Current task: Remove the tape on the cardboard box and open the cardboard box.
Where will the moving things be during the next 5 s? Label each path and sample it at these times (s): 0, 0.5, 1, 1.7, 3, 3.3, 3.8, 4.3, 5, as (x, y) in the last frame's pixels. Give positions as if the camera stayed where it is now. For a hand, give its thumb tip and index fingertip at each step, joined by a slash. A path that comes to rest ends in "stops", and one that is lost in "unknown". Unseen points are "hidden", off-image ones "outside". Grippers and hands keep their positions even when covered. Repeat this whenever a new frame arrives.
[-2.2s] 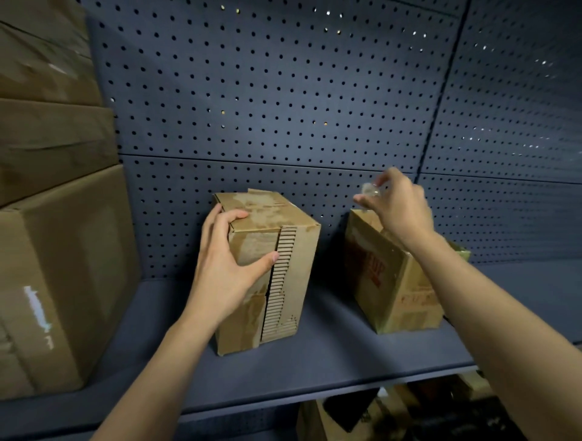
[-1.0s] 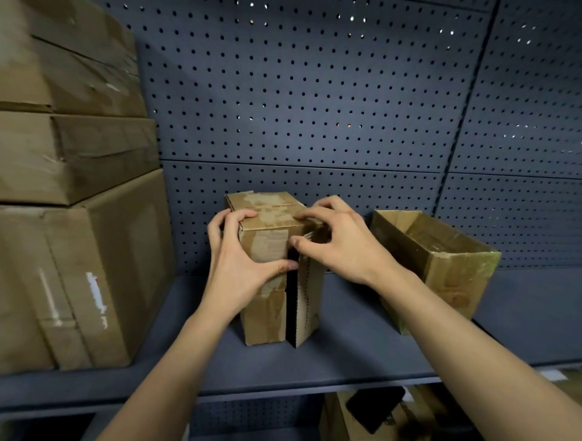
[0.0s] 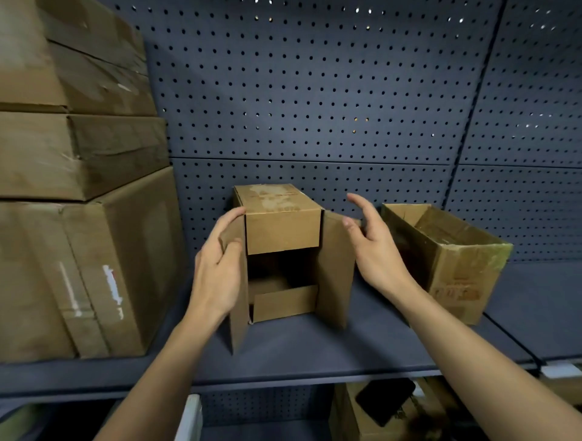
brown MAKEUP cardboard box: (284, 257) (281, 256) (280, 250) (264, 261) (269, 281) (271, 280) (270, 228) (269, 242) (268, 238)
left hand: (235, 240)/(248, 208) (244, 229)/(250, 223) (235, 241)/(189, 212) (254, 263)/(170, 248) (202, 239)/(217, 247) (226, 249)/(235, 258) (233, 252)/(208, 205) (234, 253)/(200, 209) (224, 193)/(215, 176)
right hand: (348, 218)/(346, 194) (305, 264)/(305, 193) (317, 224)/(321, 196) (325, 241)/(323, 253) (341, 229)/(333, 248) (308, 244)/(309, 262) (322, 252)/(334, 211) (318, 251)/(332, 210) (326, 198)/(330, 184)

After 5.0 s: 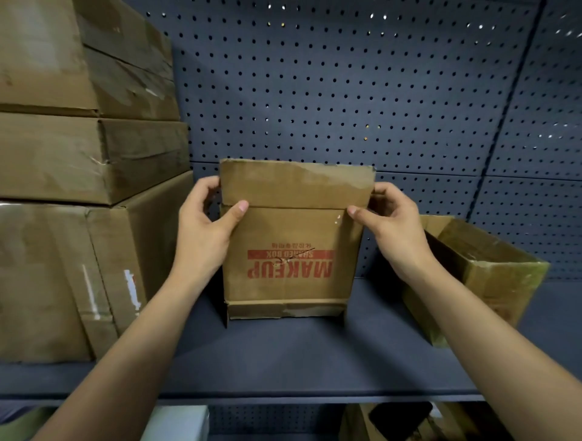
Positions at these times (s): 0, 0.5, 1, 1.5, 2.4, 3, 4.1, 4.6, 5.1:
brown MAKEUP cardboard box: (291, 247) (290, 252) (294, 251) (290, 246) (302, 258) (303, 314) (302, 330) (311, 329) (306, 323)
left hand: (248, 200)/(239, 183) (215, 204)/(235, 208) (264, 221)/(256, 197) (281, 212)/(223, 146) (219, 258)/(225, 211) (223, 348)/(257, 283) (296, 322)/(285, 298) (283, 313)/(238, 303) (281, 311)/(230, 278)
right hand: (351, 208)/(355, 193) (385, 207)/(364, 212) (338, 220)/(352, 213) (322, 208)/(350, 193) (388, 239)/(388, 176) (391, 326)/(367, 304) (317, 318)/(319, 297) (358, 305)/(374, 291) (357, 297)/(377, 271)

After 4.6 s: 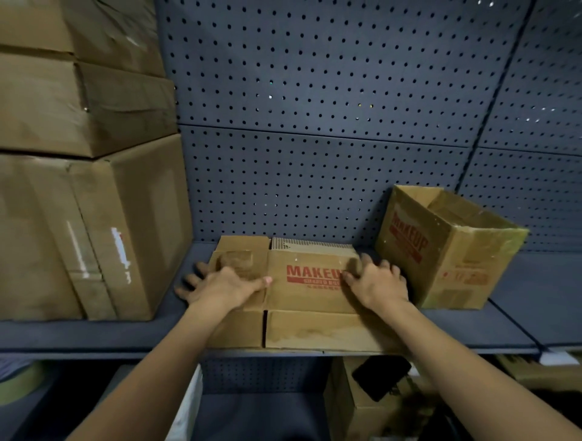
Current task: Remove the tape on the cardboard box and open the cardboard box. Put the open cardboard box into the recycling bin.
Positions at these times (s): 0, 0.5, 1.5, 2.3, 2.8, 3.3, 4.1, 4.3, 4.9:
brown MAKEUP cardboard box: (300, 293) (295, 285) outside outside outside outside outside outside hidden
left hand: (272, 277)/(229, 269) (270, 273)/(221, 243) outside/(558, 256) outside outside outside outside outside (437, 271)/(433, 270)
right hand: (346, 271)/(362, 259) (345, 262)/(365, 238) outside outside outside outside outside outside (477, 228)/(474, 237)

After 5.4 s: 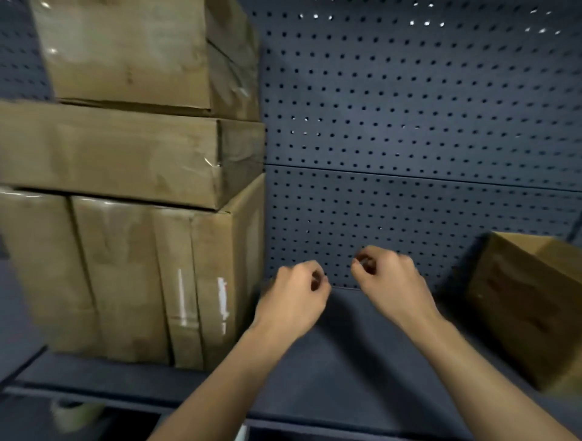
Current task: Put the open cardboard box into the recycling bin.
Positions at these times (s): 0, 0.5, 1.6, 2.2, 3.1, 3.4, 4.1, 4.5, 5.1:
brown MAKEUP cardboard box with a torn patch: (150, 55) (150, 55) (156, 45) (362, 55) (369, 299) (362, 300) (366, 297) stops
left hand: (325, 277)/(326, 283) (316, 236)/(318, 225) (143, 34)/outside (348, 77)/outside (355, 333)/(319, 288) (338, 334)/(319, 304) (370, 298)/(355, 283) (360, 294)/(352, 286) (356, 292)/(351, 288)
right hand: (354, 259)/(355, 263) (336, 210)/(331, 210) (177, 33)/outside outside (403, 318)/(428, 289) (397, 330)/(421, 290) (398, 330)/(421, 282) (396, 331)/(417, 288) (391, 334)/(419, 286)

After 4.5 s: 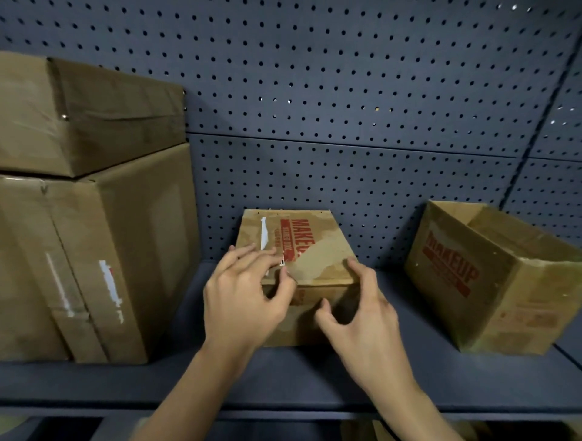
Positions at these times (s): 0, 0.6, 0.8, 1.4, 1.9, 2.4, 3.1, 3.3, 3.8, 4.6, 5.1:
brown MAKEUP cardboard box with a torn patch: (298, 271) (297, 272) (297, 272) (298, 273) (298, 273) (298, 274) (299, 274) (296, 274) (289, 276) (290, 286) (292, 283)
strip of clear packing tape: hidden hidden hidden hidden hidden (354, 308) (355, 308) (359, 307) (363, 292) (371, 297) (352, 298)
left hand: (280, 271)/(278, 263) (276, 269)/(276, 264) (275, 269)/(276, 265) (273, 268)/(275, 266) (273, 268)/(275, 266) (276, 270)/(276, 270) (273, 270)/(275, 267) (270, 269)/(273, 265) (257, 262)/(264, 261) (318, 306)/(311, 255) (310, 301)/(305, 265)
right hand: (320, 306)/(343, 260) (312, 309)/(343, 258) (319, 306)/(341, 260) (314, 312)/(329, 318) (319, 311)/(322, 318) (348, 318)/(356, 326) (346, 310)/(352, 323) (368, 302)/(377, 312) (383, 280)/(381, 277) (406, 275)/(405, 271) (356, 279)/(342, 291)

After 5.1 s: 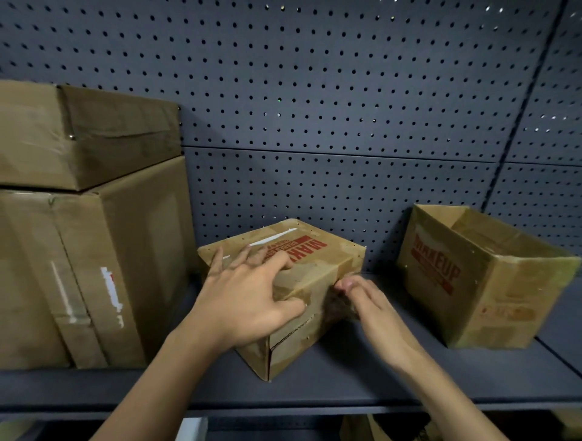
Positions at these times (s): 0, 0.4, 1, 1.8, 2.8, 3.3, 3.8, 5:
strip of clear packing tape: (341, 298) (341, 302) (353, 294) (372, 302) hidden hidden (361, 293) (361, 312)
left hand: (300, 300)/(296, 268) (296, 299)/(293, 266) (267, 286)/(276, 262) (301, 277)/(303, 242) (282, 279)/(296, 247) (260, 283)/(287, 256) (245, 276)/(283, 255) (311, 306)/(301, 251)
right hand: (344, 280)/(331, 292) (333, 299)/(340, 305) (367, 283)/(356, 273) (392, 288)/(390, 281) (340, 313)/(331, 259) (357, 281)/(349, 271) (358, 287)/(362, 243) (329, 309)/(352, 261)

